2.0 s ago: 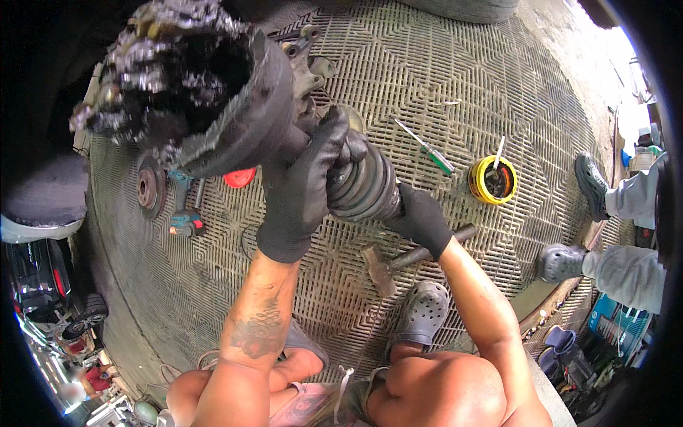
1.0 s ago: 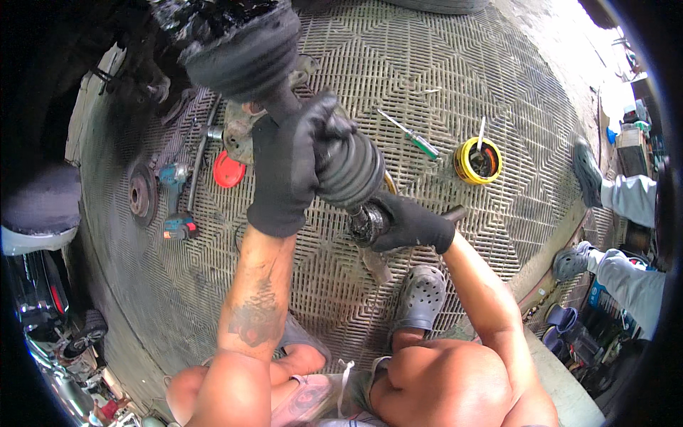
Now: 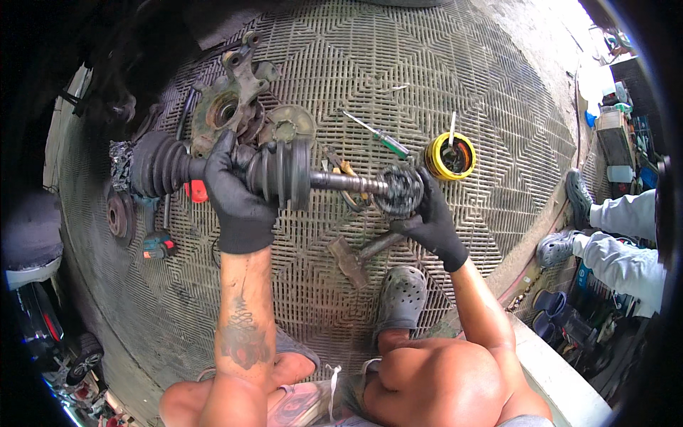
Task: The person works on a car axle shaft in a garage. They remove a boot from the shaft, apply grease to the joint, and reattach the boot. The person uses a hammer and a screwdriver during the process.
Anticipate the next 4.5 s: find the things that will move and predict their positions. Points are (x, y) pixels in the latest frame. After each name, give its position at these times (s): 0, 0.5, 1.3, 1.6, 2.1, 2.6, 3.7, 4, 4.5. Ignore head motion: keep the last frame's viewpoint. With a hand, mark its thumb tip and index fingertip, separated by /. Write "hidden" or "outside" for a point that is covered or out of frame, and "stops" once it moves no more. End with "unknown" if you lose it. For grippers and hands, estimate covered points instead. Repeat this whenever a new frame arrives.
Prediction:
axle shaft with black rubber boots: (261, 174) (272, 184) (278, 163) (278, 160) (278, 164) (274, 170) (277, 176) (270, 174) (277, 187)
metal spoon: (451, 131) (454, 152) (456, 184) (427, 197) (431, 223) (434, 213) (433, 230) (471, 209) (463, 153)
left hand: (223, 135)/(243, 119) (240, 140)/(238, 169) (256, 115)/(271, 123) (259, 116)/(266, 132) (264, 113)/(275, 122) (257, 125)/(268, 140) (263, 133)/(272, 153) (250, 135)/(255, 160) (263, 144)/(267, 177)
right hand: (391, 226)/(416, 165) (455, 131)/(443, 101) (468, 216)/(466, 195) (455, 236)/(443, 202) (448, 256)/(441, 225) (455, 228)/(444, 206) (457, 254)/(441, 226) (494, 230)/(483, 212) (471, 169)/(467, 162)

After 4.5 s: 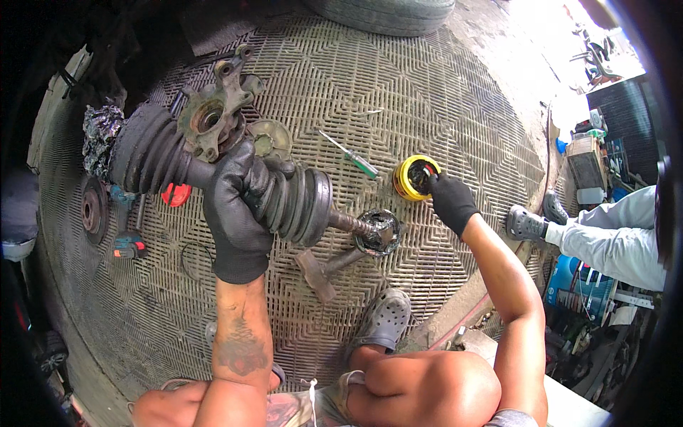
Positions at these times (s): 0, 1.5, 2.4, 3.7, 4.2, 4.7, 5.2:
axle shaft with black rubber boots: (251, 189) (243, 191) (245, 190) (242, 180) (253, 179) stops
metal spoon: (429, 174) (423, 179) (430, 187) (399, 228) (397, 220) (404, 231) (408, 226)
left hand: (242, 147)/(242, 178) (231, 152)/(233, 180) (235, 148)/(235, 179) (228, 140)/(234, 157) (247, 136)/(261, 149) (245, 135)/(262, 142) (247, 131)/(254, 155)
right hand: (437, 190)/(434, 183) (425, 177)/(426, 180) (443, 184)/(441, 185) (421, 242)/(409, 224) (417, 231)/(411, 223) (425, 242)/(420, 238) (427, 237)/(421, 227)

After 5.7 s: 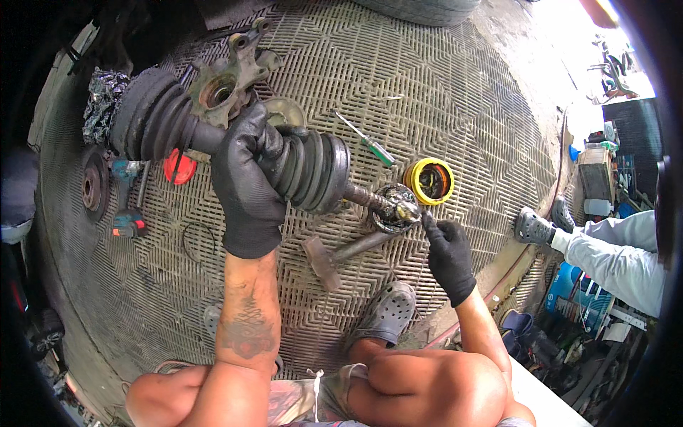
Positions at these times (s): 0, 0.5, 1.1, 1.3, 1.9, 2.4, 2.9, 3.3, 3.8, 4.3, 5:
metal spoon: (416, 215) (420, 217) (452, 185) (443, 174) (430, 179) (431, 177) (423, 170) (430, 164) (418, 212) (430, 190) (437, 201)
yellow grease tub: (429, 181) (429, 181) (429, 181) (429, 181) (426, 185) (419, 176) (412, 163) stops
left hand: (252, 115)/(262, 130) (250, 110)/(259, 133) (242, 116)/(251, 137) (250, 111)/(255, 135) (252, 115)/(258, 144) (260, 119)/(278, 124) (261, 119)/(282, 122) (269, 114)/(292, 127) (251, 114)/(261, 132) (245, 115)/(255, 137) (250, 118)/(259, 137)
right hand: (440, 243)/(424, 213) (432, 227)/(430, 231) (466, 195)/(468, 201) (456, 189)/(453, 190) (438, 187)/(442, 183) (440, 185)/(438, 184) (428, 173)/(425, 169) (441, 165)/(439, 161) (438, 236)/(430, 213) (445, 216)/(442, 199) (457, 224)/(451, 205)

